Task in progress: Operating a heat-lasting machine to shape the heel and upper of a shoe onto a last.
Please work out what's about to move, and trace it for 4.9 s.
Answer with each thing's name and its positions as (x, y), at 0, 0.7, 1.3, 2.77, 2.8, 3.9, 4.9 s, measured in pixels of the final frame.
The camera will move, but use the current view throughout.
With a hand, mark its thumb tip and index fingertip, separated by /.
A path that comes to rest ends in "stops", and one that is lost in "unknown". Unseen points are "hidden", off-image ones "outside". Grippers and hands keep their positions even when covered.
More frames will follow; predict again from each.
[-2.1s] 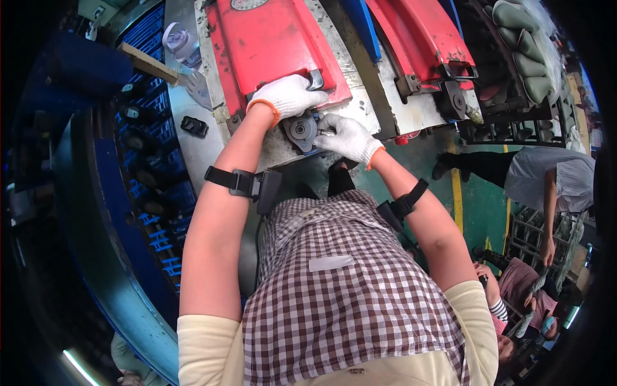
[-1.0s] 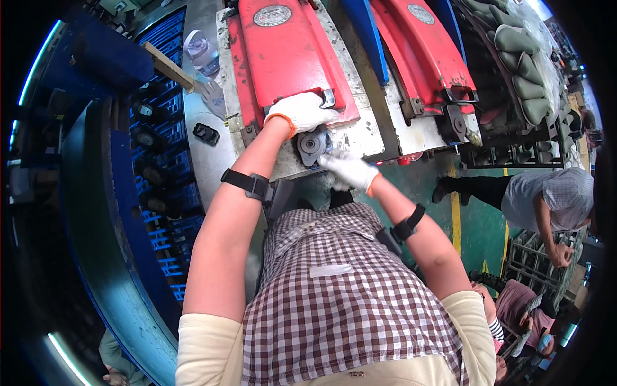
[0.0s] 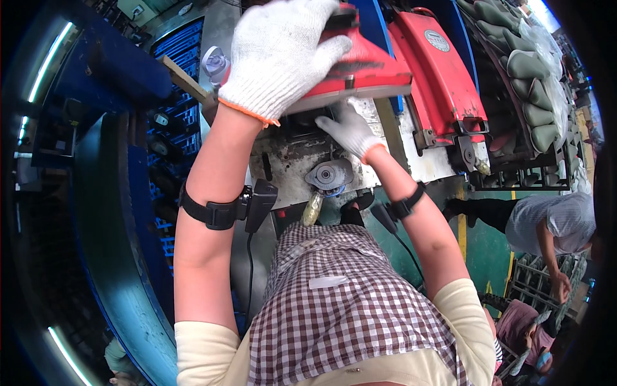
red press lid with black handle: (342, 60) (295, 31) stops
black shoe on green last: (307, 120) (341, 127) (357, 207) (319, 173) (317, 172) (228, 229) (177, 225)
left hand: (342, 39)/(338, 13) (283, 146)/(267, 112) (345, 203)/(331, 142) (263, 138)/(261, 125) (258, 138)/(257, 126) (207, 232)/(210, 222) (188, 283)/(187, 307)
right hand: (319, 122)/(333, 99) (380, 150)/(356, 127) (399, 221)/(361, 206) (365, 172)/(325, 183) (361, 170)/(321, 181) (279, 187)/(275, 166) (320, 172)/(316, 164)

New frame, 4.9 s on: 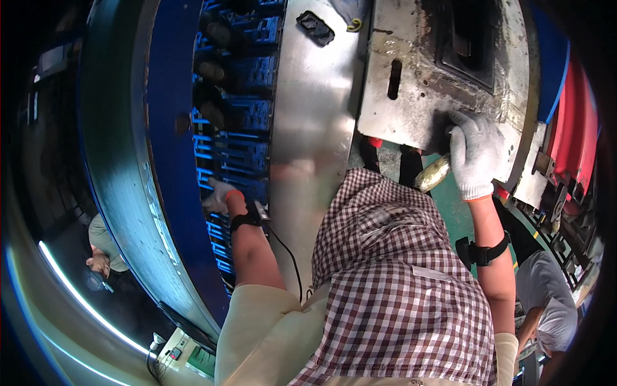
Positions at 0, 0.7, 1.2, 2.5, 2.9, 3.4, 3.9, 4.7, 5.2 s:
red press lid with black handle: hidden hidden hidden hidden (525, 34) (493, 26) (501, 24) (498, 9) (498, 9)
red press lid with black handle: (574, 130) (574, 130) (574, 130) (574, 130) (574, 130) (574, 130) (574, 130) (571, 105) hidden
metal rotary latch with taped lever: (451, 137) (451, 137) (451, 137) (451, 137) (451, 137) (468, 139) (476, 140) stops
metal rotary latch with taped lever: (559, 204) (559, 204) (559, 204) (559, 204) (559, 204) (559, 204) (559, 204) (552, 203) (564, 219)
black shoe on green last: hidden (219, 196) (423, 71) (564, 110) hidden hidden hidden hidden hidden
left hand: (209, 176)/(199, 203) (226, 202)/(231, 194) (382, 130)/(390, 97) unknown
right hand: (457, 129)/(457, 116) (457, 129)/(460, 118) (422, 151)/(439, 83) (501, 130)/(503, 119) (439, 171)/(432, 161) (434, 160)/(415, 158) (522, 184)/(521, 172) (525, 217)/(522, 219) (558, 132)/(575, 132)

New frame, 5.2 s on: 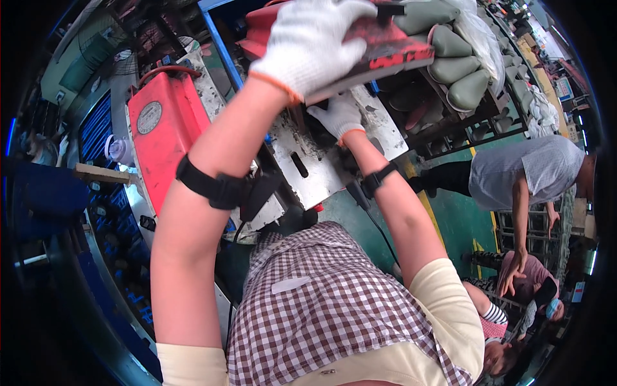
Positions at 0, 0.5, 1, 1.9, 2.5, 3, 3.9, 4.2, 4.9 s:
red press lid with black handle: (357, 43) outside stops
black shoe on green last: (318, 121) (324, 110) (289, 200) (284, 196) (267, 182) (282, 186) (302, 190) (299, 192) (316, 187)
left hand: (362, 38)/(367, 13) (211, 47)/(214, 36) (259, 196)/(229, 130) (251, 184)/(212, 135) (209, 151)/(199, 135) (237, 178)/(198, 132) (263, 183)/(218, 125) (259, 182)/(235, 125) (288, 169)/(256, 115)
right hand: (313, 110)/(331, 83) (343, 116)/(338, 108) (340, 206)/(308, 196) (299, 211)/(287, 185) (311, 186)/(283, 191) (329, 195)/(301, 186) (334, 195)/(306, 188) (343, 197)/(310, 199) (348, 197)/(321, 194)

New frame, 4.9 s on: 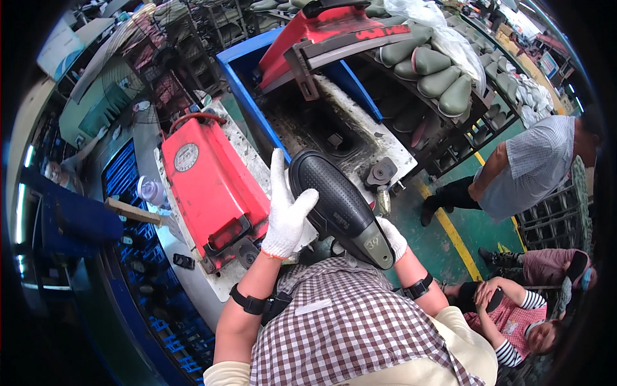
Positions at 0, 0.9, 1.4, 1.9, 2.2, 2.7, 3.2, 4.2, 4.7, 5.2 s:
black shoe on green last: (339, 207) (357, 210) (341, 207) (325, 218) (267, 215) (223, 309) (180, 331) (179, 323) hidden hidden
black shoe on green last: hidden hidden hidden hidden hidden hidden hidden (223, 384) (198, 301) (323, 135)
left hand: (316, 190)/(283, 152) (339, 198)/(318, 157) (311, 204)/(282, 167) (285, 204)/(261, 178) (214, 228)/(205, 198) (208, 319)/(207, 307) (175, 324)/(170, 335) (221, 383)/(223, 380) (219, 346)/(213, 314) (267, 178)/(226, 148)
right hand: (369, 216)/(345, 218) (387, 222)/(355, 223) (366, 221)/(335, 219) (361, 229)/(337, 221) (307, 227)/(290, 217) (253, 269)/(240, 258) (295, 247)/(281, 228) (294, 245)/(283, 228) (267, 276)/(252, 241) (333, 162)/(338, 134)

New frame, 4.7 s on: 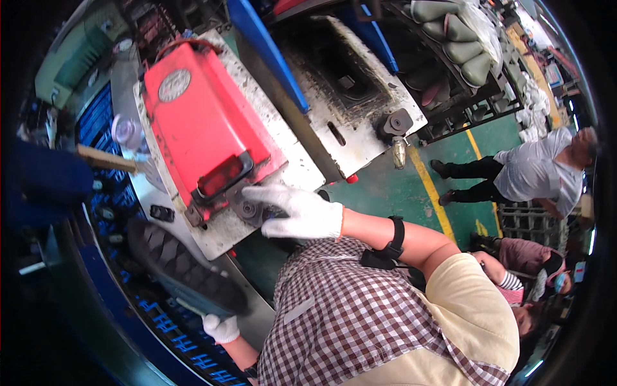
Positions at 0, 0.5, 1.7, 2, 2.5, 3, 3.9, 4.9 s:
red press lid with black handle: (304, 5) (304, 5) (381, 24) (354, 46) (355, 47) (332, 53) (392, 6) (401, 3)
black shoe on green last: (183, 265) (346, 71) (350, 82) hidden hidden hidden (340, 70) (340, 71)
left hand: (213, 320)/(200, 279) (298, 103)/(240, 62) outside (404, 34)/(410, 6) (408, 32)/(407, 15) (392, 85)/(405, 61) outside outside
right hand: (272, 231)/(252, 188) (350, 104)/(355, 75) (369, 74)/(379, 62) (342, 96)/(348, 76) (349, 99)/(355, 77) (401, 142)/(404, 136) (347, 88)/(346, 63) (347, 87)/(348, 62)

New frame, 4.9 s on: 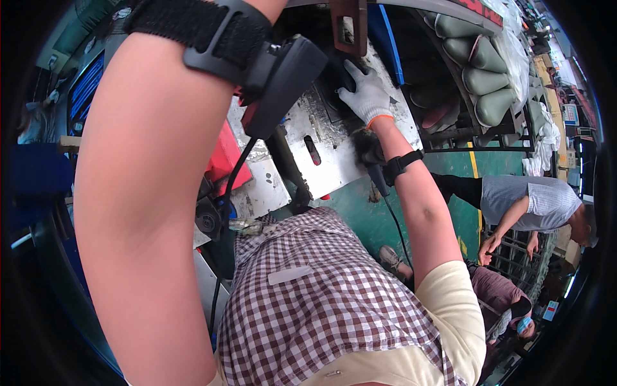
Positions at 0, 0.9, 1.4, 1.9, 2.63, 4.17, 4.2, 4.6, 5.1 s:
red press lid with black handle: (429, 6) (308, 1) outside outside outside hidden hidden hidden hidden
black shoe on green last: (335, 73) (332, 59) (340, 67) stops
right hand: (342, 91)/(349, 62) (337, 89)/(339, 61) (359, 88)/(377, 61) (348, 170)/(349, 163) (333, 146)/(336, 139) (331, 149)/(333, 144) stops

